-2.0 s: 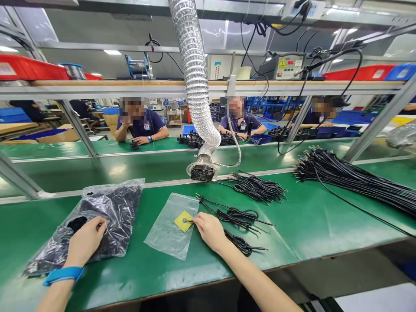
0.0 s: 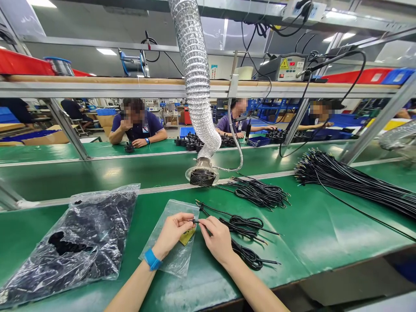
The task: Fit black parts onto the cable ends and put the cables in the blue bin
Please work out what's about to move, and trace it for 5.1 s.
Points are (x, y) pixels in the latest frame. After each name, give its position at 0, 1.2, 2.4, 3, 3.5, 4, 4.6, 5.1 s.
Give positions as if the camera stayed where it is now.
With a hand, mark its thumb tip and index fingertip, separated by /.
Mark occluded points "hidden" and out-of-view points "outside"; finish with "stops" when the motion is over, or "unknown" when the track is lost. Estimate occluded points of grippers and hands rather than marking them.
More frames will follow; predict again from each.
coiled black cable: (248, 256) (245, 246) (283, 237) (351, 223) hidden hidden hidden hidden
small bunch of coiled black cables: (246, 225) (246, 225) (275, 222) (349, 217) (333, 214) stops
large bunch of coiled black cables: (261, 192) (261, 192) (261, 192) (261, 192) (258, 193) (253, 202) (250, 217) (256, 217)
small black plastic part: (194, 221) (197, 229) hidden hidden hidden hidden hidden hidden
left hand: (195, 224)/(194, 215) (197, 231)/(198, 229) (193, 223)/(190, 219) unknown
right hand: (201, 223)/(199, 222) (201, 228)/(200, 236) (242, 208)/(244, 209) (308, 194)/(317, 194) (264, 173)/(270, 172) (254, 187)/(259, 188) (240, 196)/(240, 193) (272, 168)/(270, 167)

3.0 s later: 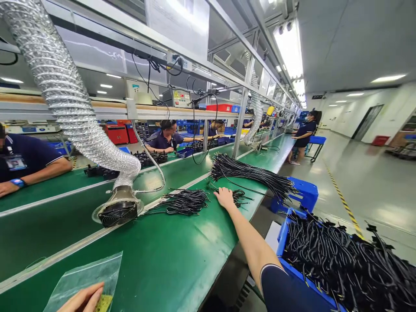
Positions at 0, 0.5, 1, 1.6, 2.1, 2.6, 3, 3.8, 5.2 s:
large bunch of coiled black cables: (185, 202) (184, 203) (179, 216) (176, 235) (182, 231) stops
coiled black cable: hidden hidden hidden hidden (191, 198) (160, 286) (166, 285) (169, 278) (152, 280)
right hand: (215, 190)/(220, 188) (184, 184)/(190, 181) (177, 201)/(183, 199) (165, 216)/(166, 213) (180, 181)/(181, 180) (109, 295)/(106, 288) (111, 306)/outside (116, 304)/(112, 311) (91, 288)/(91, 297)

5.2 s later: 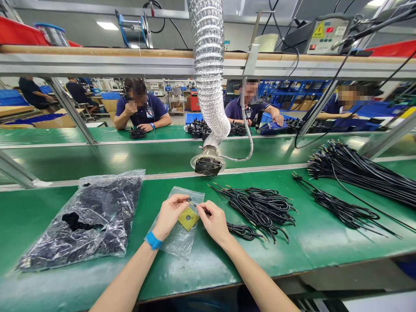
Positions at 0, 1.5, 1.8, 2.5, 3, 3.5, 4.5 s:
coiled black cable: (241, 231) (242, 231) (240, 232) (239, 231) (272, 231) (326, 207) (314, 204)
small black plastic part: (189, 199) (193, 208) (196, 211) (196, 211) hidden hidden hidden
left hand: (190, 203)/(189, 198) (193, 210)/(188, 197) (195, 211)/(192, 197) (194, 212)/(190, 191) (191, 205)/(184, 192) (189, 204)/(187, 201) (172, 201)/(176, 202)
right hand: (199, 206)/(197, 211) (199, 209)/(198, 212) (197, 208)/(195, 217) (198, 210)/(198, 220) (256, 189)/(246, 191) (298, 189)/(306, 187) (255, 171)/(251, 167)

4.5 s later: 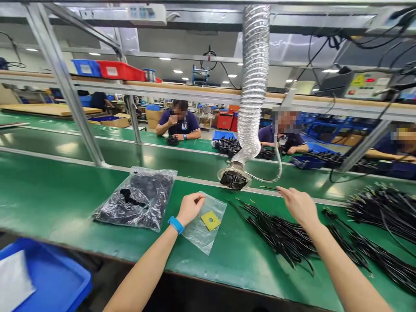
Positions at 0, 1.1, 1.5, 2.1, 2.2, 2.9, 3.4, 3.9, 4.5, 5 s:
coiled black cable: (306, 224) (264, 256) (265, 256) (262, 250) (266, 250) stops
small black plastic part: hidden hidden hidden hidden (210, 199) (218, 207) (217, 208) (218, 208) (221, 214) (225, 217)
left hand: (202, 199)/(205, 201) (143, 201)/(139, 201) (141, 201)/(138, 201) (194, 199)/(190, 193) (215, 203)/(211, 198) (221, 210)/(219, 204) (220, 211)/(218, 205) (221, 208)/(218, 204) (220, 214)/(223, 211) (225, 217)/(228, 217)
right hand: (280, 192)/(277, 188) (224, 222)/(221, 222) (223, 225)/(222, 226) (226, 212)/(223, 214) (228, 213)/(224, 215) (228, 214)/(226, 217) (227, 215)/(225, 217) (227, 216)/(225, 220) (227, 215)/(224, 219) (228, 215)/(225, 223)

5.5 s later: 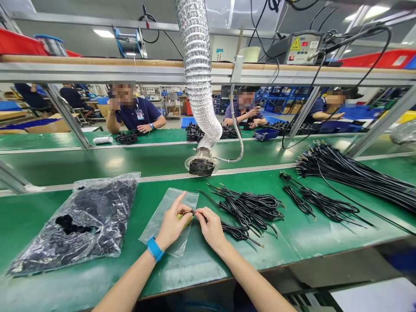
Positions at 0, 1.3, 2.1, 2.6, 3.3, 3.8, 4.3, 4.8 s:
coiled black cable: (235, 232) (310, 203) hidden hidden hidden hidden hidden hidden
coiled black cable: hidden hidden (264, 198) (241, 232) (242, 234) (242, 233) (237, 233) (237, 234)
left hand: (191, 213)/(185, 193) (187, 207)/(187, 202) (186, 209)/(188, 206) (142, 208)/(145, 206) (93, 220)/(91, 215) (88, 222)/(91, 223) (148, 201)/(144, 194) (182, 195)/(183, 191)
right hand: (197, 212)/(193, 215) (281, 180)/(285, 175) (245, 177)/(247, 182) (209, 210)/(207, 206) (199, 224)/(202, 229) (199, 224)/(201, 228) (195, 205)/(192, 206) (194, 204)/(190, 209)

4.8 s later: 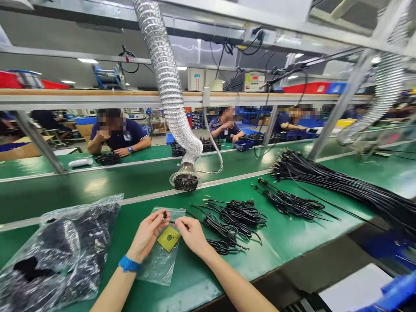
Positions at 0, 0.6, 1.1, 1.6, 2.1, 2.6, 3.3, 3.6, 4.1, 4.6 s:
coiled black cable: (220, 247) (218, 247) (218, 247) (218, 247) (220, 246) (220, 245) (219, 246) (217, 246) (226, 251) (302, 202)
small black plastic part: (165, 214) (163, 217) (164, 217) (165, 219) (170, 223) (172, 227) (176, 223) (174, 226) (177, 225) (282, 168)
left hand: (163, 214)/(166, 210) (161, 216)/(167, 211) (162, 217)/(167, 211) (165, 220)/(167, 213) (169, 222)/(164, 211) (173, 226)/(166, 214) (173, 225)/(168, 208) (172, 227)/(168, 209) (173, 230)/(166, 209) (179, 233)/(181, 224)
right hand: (176, 222)/(173, 229) (176, 218)/(176, 229) (177, 216)/(176, 226) (177, 219)/(174, 225) (176, 224)/(175, 226) (177, 226)/(177, 235) (177, 223)/(174, 225) (177, 225)/(175, 231) (186, 223)/(183, 231) (283, 168)/(280, 173)

